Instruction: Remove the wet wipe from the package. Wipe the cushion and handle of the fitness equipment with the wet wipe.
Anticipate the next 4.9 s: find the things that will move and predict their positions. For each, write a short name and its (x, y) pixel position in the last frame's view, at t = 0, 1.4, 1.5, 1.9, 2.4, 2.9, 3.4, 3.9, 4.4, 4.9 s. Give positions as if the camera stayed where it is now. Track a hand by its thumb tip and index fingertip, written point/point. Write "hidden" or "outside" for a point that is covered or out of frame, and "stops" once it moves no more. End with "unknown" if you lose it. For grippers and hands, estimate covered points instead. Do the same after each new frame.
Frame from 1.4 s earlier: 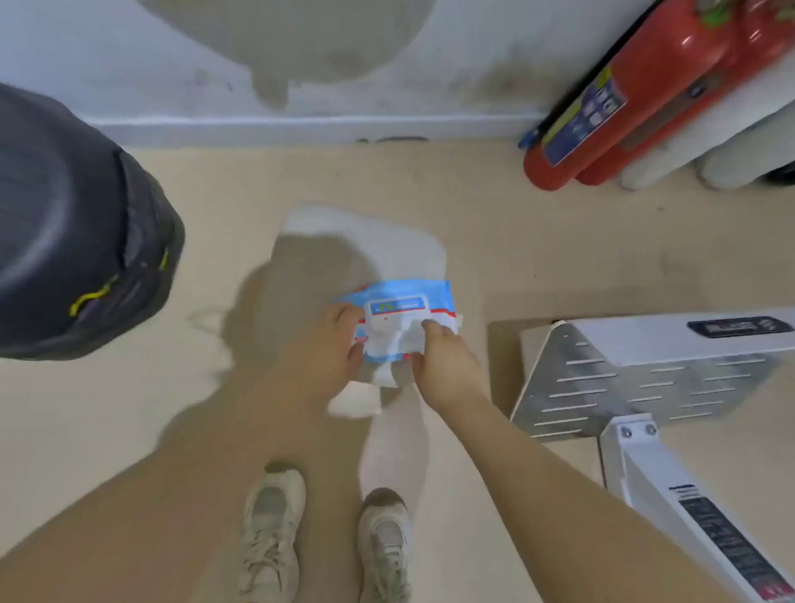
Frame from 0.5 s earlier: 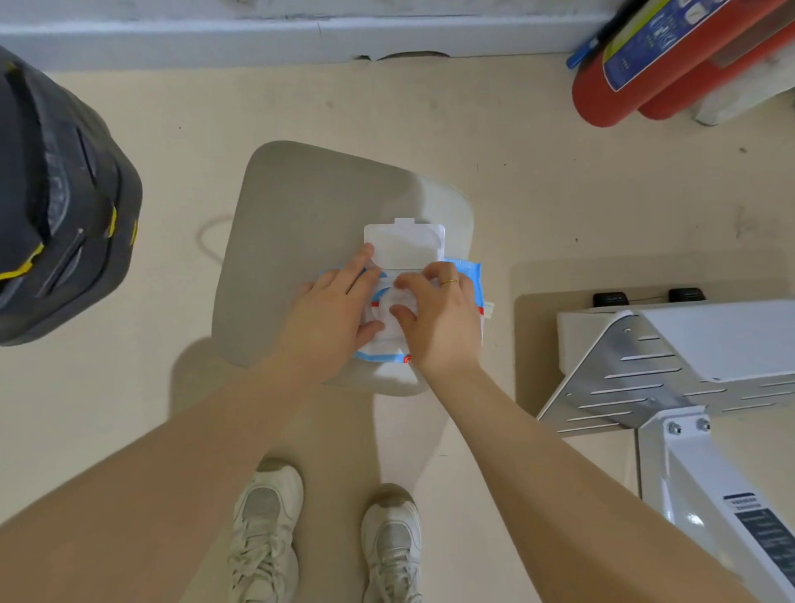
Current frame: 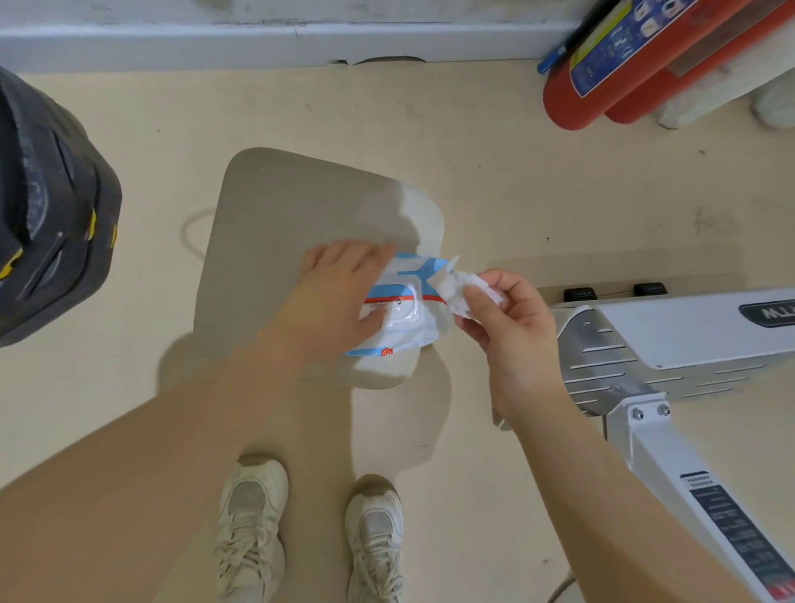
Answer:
white wet wipe: (466, 291) hidden hidden hidden hidden hidden hidden hidden hidden outside

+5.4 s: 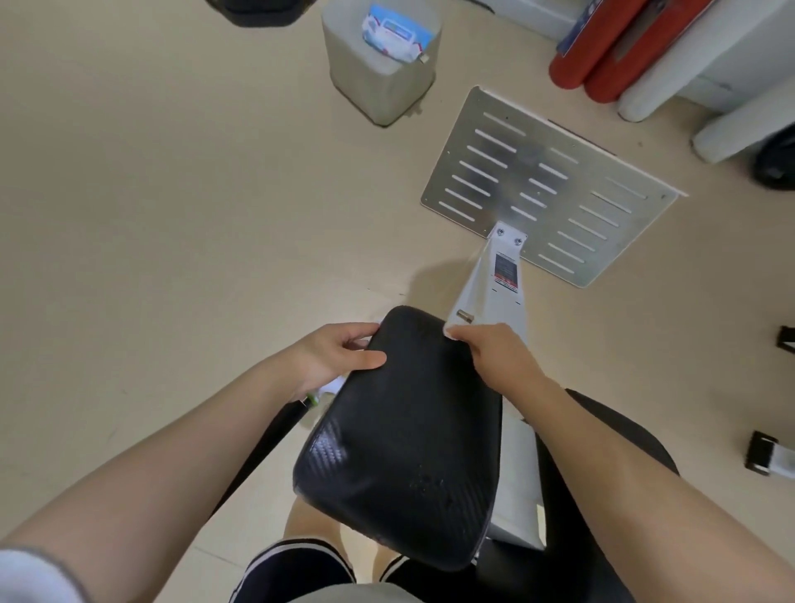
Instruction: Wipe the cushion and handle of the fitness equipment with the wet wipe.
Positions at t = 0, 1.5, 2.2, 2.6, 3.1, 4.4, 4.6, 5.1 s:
white wet wipe: (450, 331) (469, 340) (456, 339) (403, 351) (379, 371) (422, 420) (442, 415) (347, 380)
left hand: (381, 360)/(397, 337) (369, 378)/(387, 355) (366, 399)/(385, 369) (366, 401)/(385, 371) (371, 401)/(367, 353) (363, 392)/(377, 392) (360, 390)/(384, 397) (317, 392)/(349, 408)
right hand: (471, 340)/(444, 327) (487, 352)/(462, 333) (472, 352)/(446, 332) (416, 365)/(393, 349) (396, 382)/(369, 367) (431, 445)/(397, 430) (459, 441)/(424, 419) (346, 417)/(326, 388)

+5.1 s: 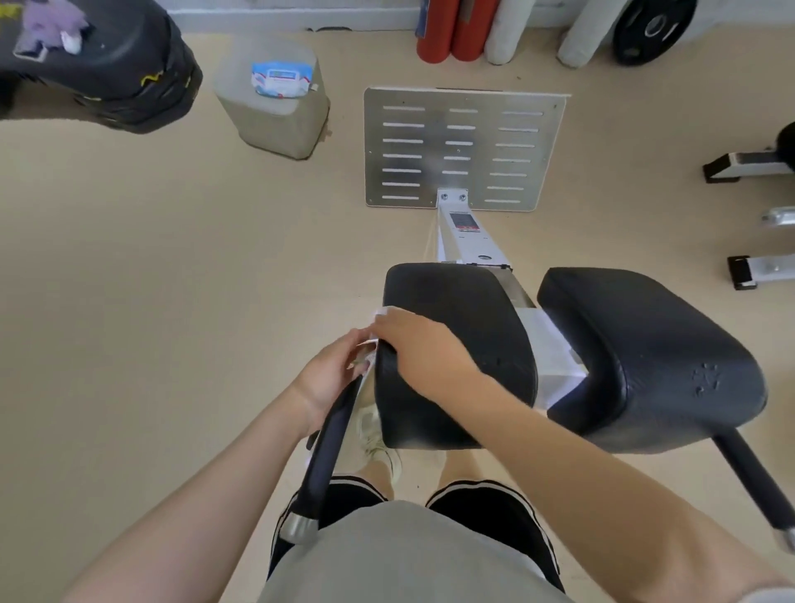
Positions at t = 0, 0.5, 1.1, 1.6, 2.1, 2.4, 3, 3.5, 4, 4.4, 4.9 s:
white wet wipe: (383, 315) (392, 323) (420, 336) (515, 347) (490, 353) (492, 363) (490, 362) (477, 345) (455, 383) (405, 391) (446, 417)
left hand: (366, 328)/(395, 331) (382, 383)/(393, 350) (379, 385)/(384, 340) (378, 386)/(389, 341) (393, 404)/(379, 354) (390, 404)/(385, 352) (362, 409)/(381, 363) (347, 398)/(377, 366) (341, 419)/(375, 390) (363, 419)/(389, 390) (371, 422)/(389, 386)
right hand: (395, 340)/(370, 330) (387, 351)/(371, 327) (423, 371)/(407, 341) (531, 392)/(503, 353) (506, 395)/(477, 356) (504, 403)/(476, 355) (502, 414)/(469, 365) (481, 388)/(473, 350) (452, 417)/(449, 382) (404, 425)/(396, 395) (462, 453)/(441, 418)

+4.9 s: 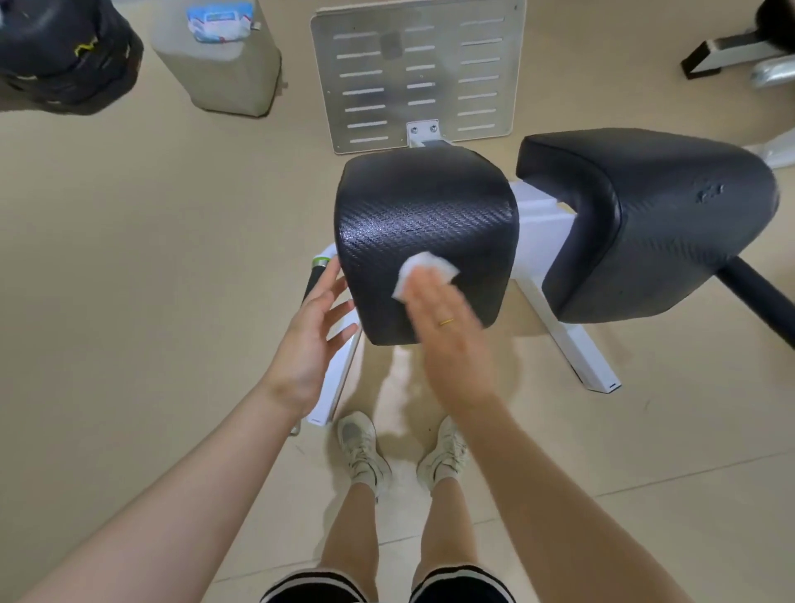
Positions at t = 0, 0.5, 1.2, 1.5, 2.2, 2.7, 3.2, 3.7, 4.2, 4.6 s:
white wet wipe: (424, 271) (404, 297) (363, 289) (474, 284) (477, 302) (448, 292) (412, 321) (380, 323) (412, 330) (444, 270)
left hand: (337, 282)/(353, 244) (350, 286)/(369, 239) (339, 289)/(363, 255) (338, 282)/(355, 253) (336, 282)/(350, 250) (342, 281)/(346, 246) (346, 291)/(349, 251) (342, 295)/(349, 258) (338, 269)/(362, 253) (335, 223)/(352, 224)
right hand: (446, 305)/(419, 277) (417, 299)/(409, 271) (373, 293)/(365, 295) (486, 281)/(480, 283) (487, 299)/(478, 301) (464, 295)/(455, 297) (425, 323)/(419, 323) (385, 321)/(388, 326) (413, 324)/(420, 325) (456, 262)/(445, 252)

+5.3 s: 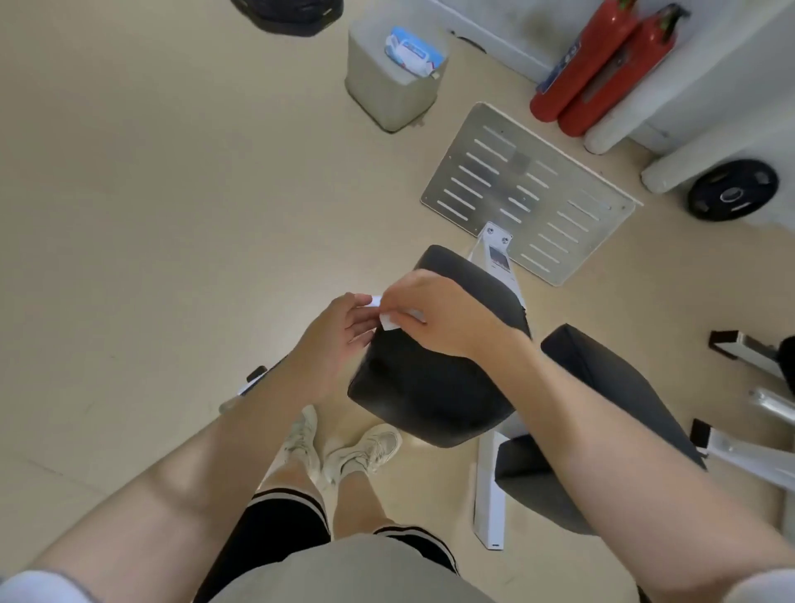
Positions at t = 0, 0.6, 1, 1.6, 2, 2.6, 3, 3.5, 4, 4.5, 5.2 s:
white wet wipe: (389, 318) (383, 308) (406, 271) (437, 242) (429, 243) (530, 301) (535, 327) (537, 307) (363, 377) (467, 463) (478, 417)
left hand: (361, 297)/(380, 299) (365, 301)/(381, 303) (383, 277)/(387, 290) (438, 250)/(444, 235) (440, 255)/(446, 240) (434, 260)/(444, 245) (421, 268)/(436, 278) (401, 288)/(430, 289) (372, 321)/(400, 312) (365, 387)/(400, 323) (352, 378)/(370, 349)
right hand: (395, 305)/(389, 314) (379, 303)/(389, 315) (400, 252)/(406, 277) (443, 231)/(432, 245) (434, 234)/(422, 245) (534, 309)/(524, 321) (533, 339)/(527, 346) (551, 315)/(534, 319) (371, 410)/(351, 394) (486, 467)/(470, 464) (474, 422)/(479, 403)

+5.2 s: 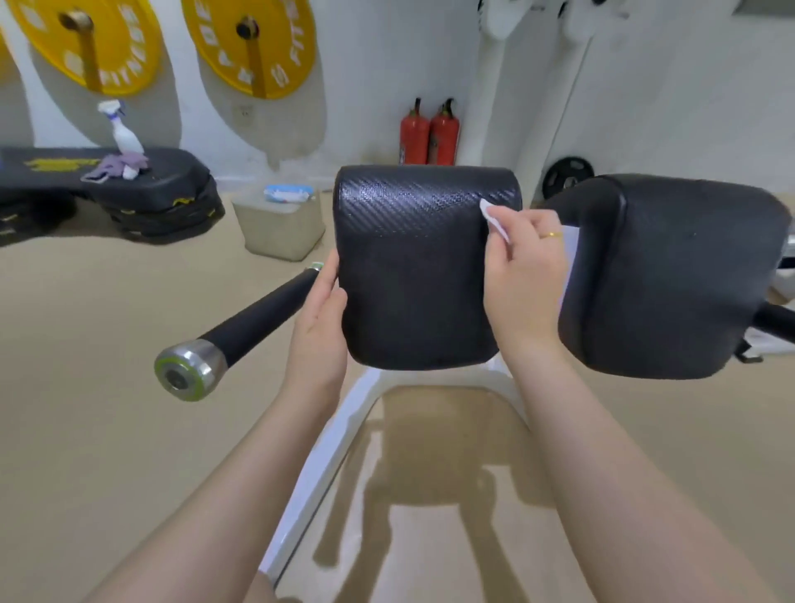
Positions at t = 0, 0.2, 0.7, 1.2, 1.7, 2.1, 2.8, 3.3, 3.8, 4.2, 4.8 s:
white wet wipe: (494, 219) (434, 216) (371, 199) (397, 293) (407, 365) (400, 367) (480, 289) (400, 212) (331, 303) (348, 297) (525, 267)
left hand: (338, 285)/(341, 238) (335, 284)/(343, 238) (305, 276)/(342, 248) (331, 282)/(349, 248) (346, 304)/(340, 252) (344, 305)/(342, 254) (350, 317)/(339, 253) (333, 318)/(344, 252) (299, 315)/(322, 283) (308, 334)/(344, 304) (349, 347)/(342, 292)
right hand: (495, 224)/(484, 204) (433, 226)/(422, 209) (393, 215)/(381, 213) (391, 307)/(401, 320) (409, 378)/(398, 384) (425, 383)/(394, 364) (495, 307)/(472, 294) (410, 218)/(398, 194) (361, 322)/(350, 317) (370, 312)/(358, 301) (524, 277)/(499, 249)

